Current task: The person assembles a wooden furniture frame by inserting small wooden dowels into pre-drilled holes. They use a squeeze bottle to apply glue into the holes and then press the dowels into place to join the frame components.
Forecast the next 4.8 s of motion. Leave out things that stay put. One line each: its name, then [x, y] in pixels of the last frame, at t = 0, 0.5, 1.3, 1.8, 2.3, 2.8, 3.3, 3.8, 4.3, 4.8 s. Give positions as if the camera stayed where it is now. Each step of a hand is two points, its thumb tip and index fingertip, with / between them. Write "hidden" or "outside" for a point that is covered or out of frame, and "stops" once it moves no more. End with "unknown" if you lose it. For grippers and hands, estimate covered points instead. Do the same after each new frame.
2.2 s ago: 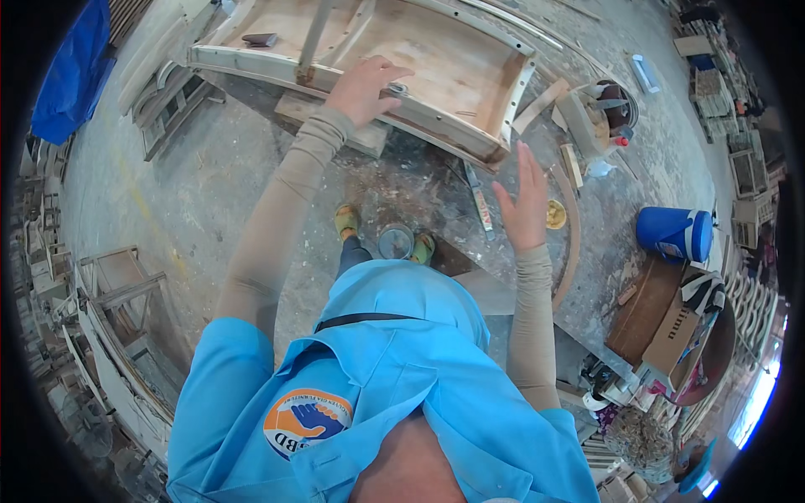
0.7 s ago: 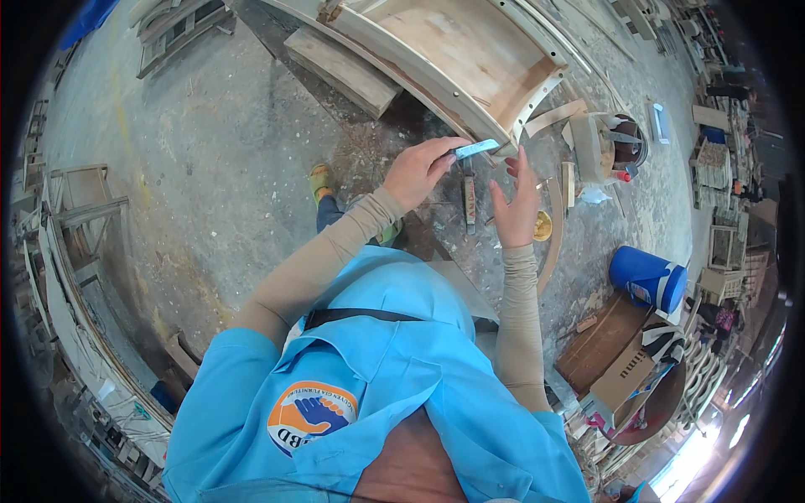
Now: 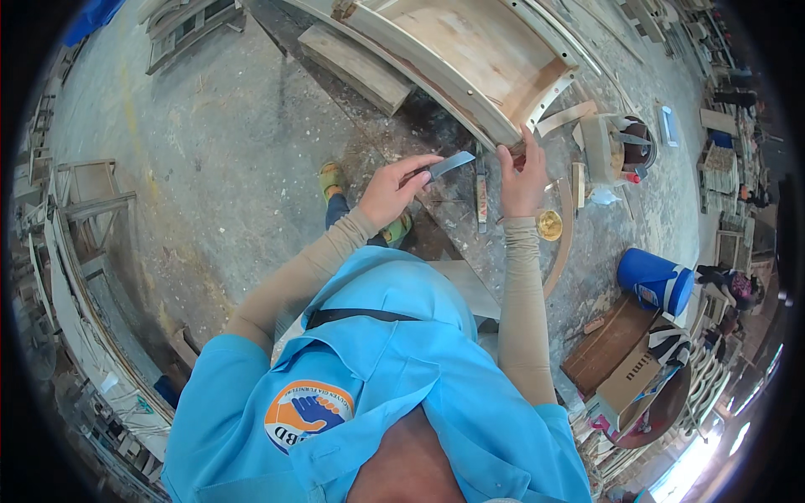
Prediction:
flat steel knife: [440, 167] [409, 168] [250, 67] [247, 53] [273, 30] [289, 19] [298, 12] [282, 9] [302, 14] [301, 8]
left hand: [427, 176]/[440, 158] [394, 179]/[408, 161] [244, 79]/[251, 76] [238, 62]/[247, 59] [261, 38]/[269, 36] [275, 25]/[281, 23] [284, 17]/[288, 14] [273, 14]/[277, 12] [286, 14]/[295, 10] [286, 15]/[306, 2]
right hand: [503, 149]/[523, 126] [528, 145]/[527, 130] [380, 21]/[402, 5] [372, 25]/outside [358, 36]/[378, 1] [358, 33]/[369, 10] [349, 35]/[367, 4] [340, 32]/[359, 9] [346, 33]/[362, 5] [355, 31]/[393, 9]

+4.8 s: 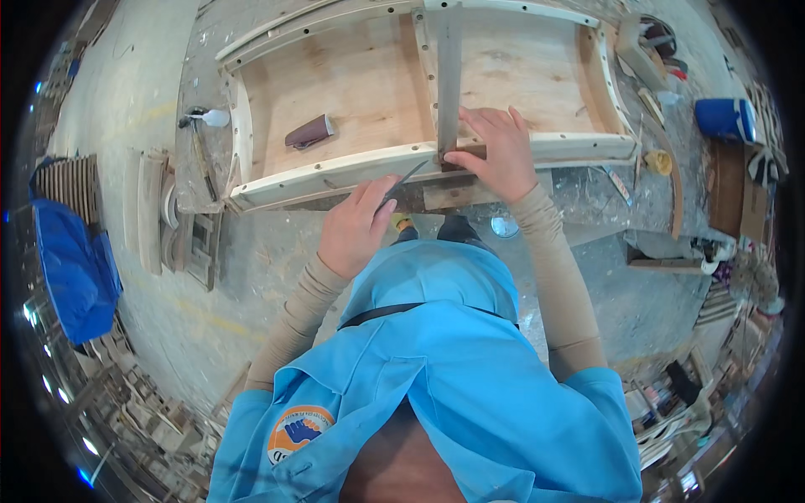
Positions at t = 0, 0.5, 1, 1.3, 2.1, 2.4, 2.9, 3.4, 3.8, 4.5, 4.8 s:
curved wooden furniture frame: [419, 94] [419, 94] [419, 94] [419, 94] [427, 97] [437, 115] [421, 92] [412, 47] [424, 63] [456, 77] [446, 66]
flat steel knife: [396, 186] [370, 196] [360, 196] [315, 194] [211, 102] [193, 160] [236, 231] [219, 190] [250, 200] [241, 172] [237, 154]
left hand: [391, 204]/[393, 177] [370, 216]/[367, 187] [358, 214]/[352, 187] [311, 209]/[305, 188] [215, 89]/[216, 78] [196, 151]/[196, 139] [224, 222]/[241, 216] [215, 186]/[225, 176] [229, 182]/[238, 174] [252, 171]/[235, 165] [231, 166]/[214, 154]
right hand: [452, 156]/[460, 109] [452, 153]/[457, 115] [459, 152]/[462, 115] [469, 149]/[470, 120] [500, 37]/outside [482, 28]/[469, 5] [485, 23]/[470, 1] outside [578, 1]/outside [587, 14]/outside [568, 6]/outside

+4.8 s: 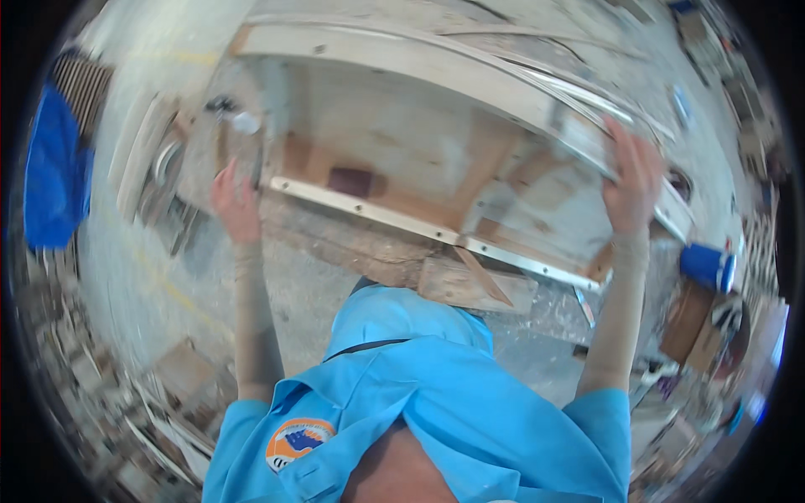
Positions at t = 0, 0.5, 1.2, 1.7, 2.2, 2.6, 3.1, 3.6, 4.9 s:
curved wooden furniture frame: [484, 170] [497, 163] [517, 173] [511, 176] [500, 167] [493, 168] stops
left hand: [247, 180]/[234, 160] [469, 53]/[481, 27] [485, 62]/[475, 58] [462, 52]/[455, 50] [503, 61]/[489, 59] [505, 63]/[490, 57] [512, 65]/[493, 61] stops
right hand: [618, 168]/[608, 115] [607, 157]/[602, 112] [701, 236]/[700, 233] [657, 211]/[660, 221] [674, 225]/[674, 225] [594, 274]/[592, 270] [470, 252]/[473, 246] [465, 252]/[465, 245] [487, 258]/[473, 241]

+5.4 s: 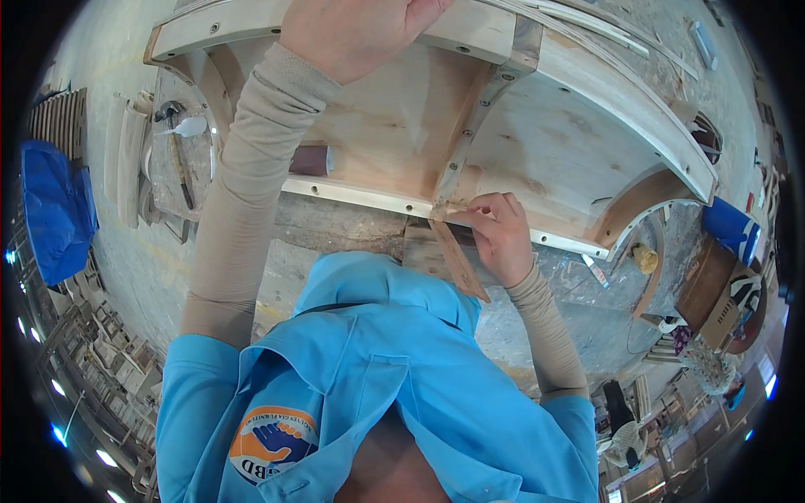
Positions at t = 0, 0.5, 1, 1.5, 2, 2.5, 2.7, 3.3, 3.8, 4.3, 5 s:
curved wooden furniture frame: [457, 127] [456, 128] [458, 126] [459, 126] [461, 126] [462, 126] [462, 125] [462, 125] [462, 125] [462, 126] [414, 111]
left hand: outside outside outside outside outside outside outside outside outside outside [467, 0]/outside
right hand: [474, 230]/[456, 217] [456, 226]/[441, 217] [466, 225]/[443, 217] [469, 225]/[447, 215] [467, 226]/[448, 218] [469, 229]/[451, 218] [465, 232]/[447, 219] [463, 232]/[440, 215] [467, 230]/[446, 216] [472, 230]/[454, 210] [584, 98]/[588, 9]

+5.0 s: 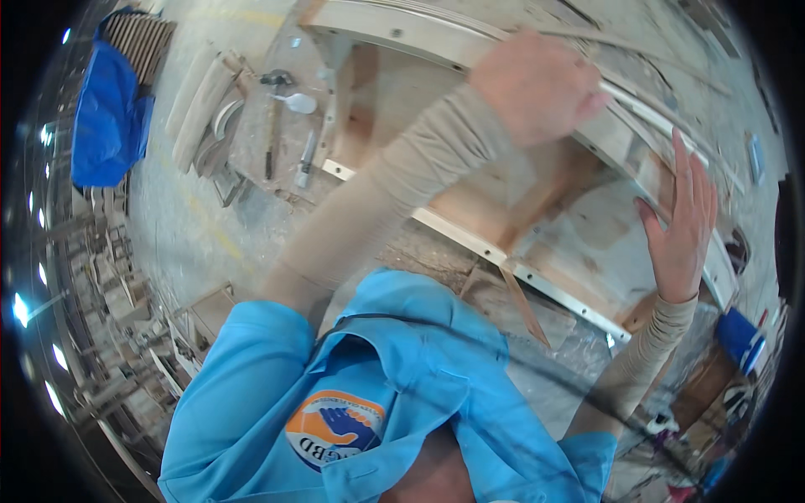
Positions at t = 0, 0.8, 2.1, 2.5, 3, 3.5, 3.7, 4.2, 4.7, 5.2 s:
curved wooden furniture frame: [535, 176] [536, 180] [558, 210] stops
white glue squeeze bottle: [299, 103] [299, 103] [452, 239] [464, 242] [469, 246] [465, 245] [463, 245] [469, 248] [466, 243] [469, 239]
left hand: [601, 104]/[576, 90] [300, 120]/[283, 106] [454, 244]/[458, 225] [469, 247]/[472, 229] [473, 253]/[476, 234] [470, 255]/[471, 234] [467, 253]/[469, 233] [471, 256]/[476, 236] [469, 251]/[473, 230] [473, 246]/[474, 227]
right hand: [654, 201]/[678, 135] [654, 194]/[666, 146] [659, 196]/[674, 163] [660, 196]/[672, 162] [658, 196]/[671, 161] stops

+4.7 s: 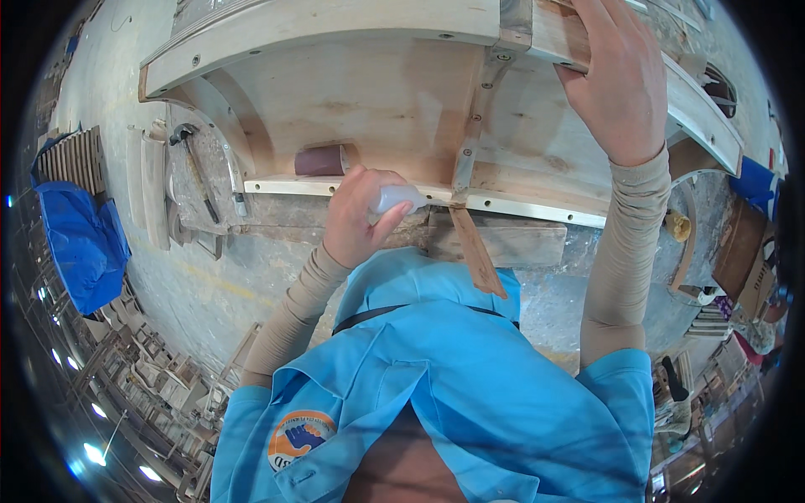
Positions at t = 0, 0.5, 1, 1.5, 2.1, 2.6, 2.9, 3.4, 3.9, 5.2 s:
curved wooden furniture frame: [462, 114] [460, 114] [460, 114] [460, 113] [460, 111] [462, 110] [458, 109] [459, 107] [463, 91] [436, 86]
white glue squeeze bottle: [399, 199] [401, 193] [398, 194] [399, 193] [394, 192] [391, 190] [389, 189] [391, 188] [316, 168] [255, 167]
left hand: [404, 205]/[397, 183] [407, 199]/[398, 179] [404, 198]/[396, 179] [407, 198]/[399, 179] [399, 195]/[390, 178] [394, 193]/[386, 178] [393, 191]/[386, 177] [394, 188]/[388, 174] [288, 154]/[317, 152] [234, 176]/[251, 155]
right hand: [578, 43]/outside [577, 42]/outside [573, 40]/outside [575, 39]/outside [570, 37]/outside [559, 22]/outside [568, 32]/outside [562, 28]/outside [540, 9]/outside [525, 181]/[519, 112]

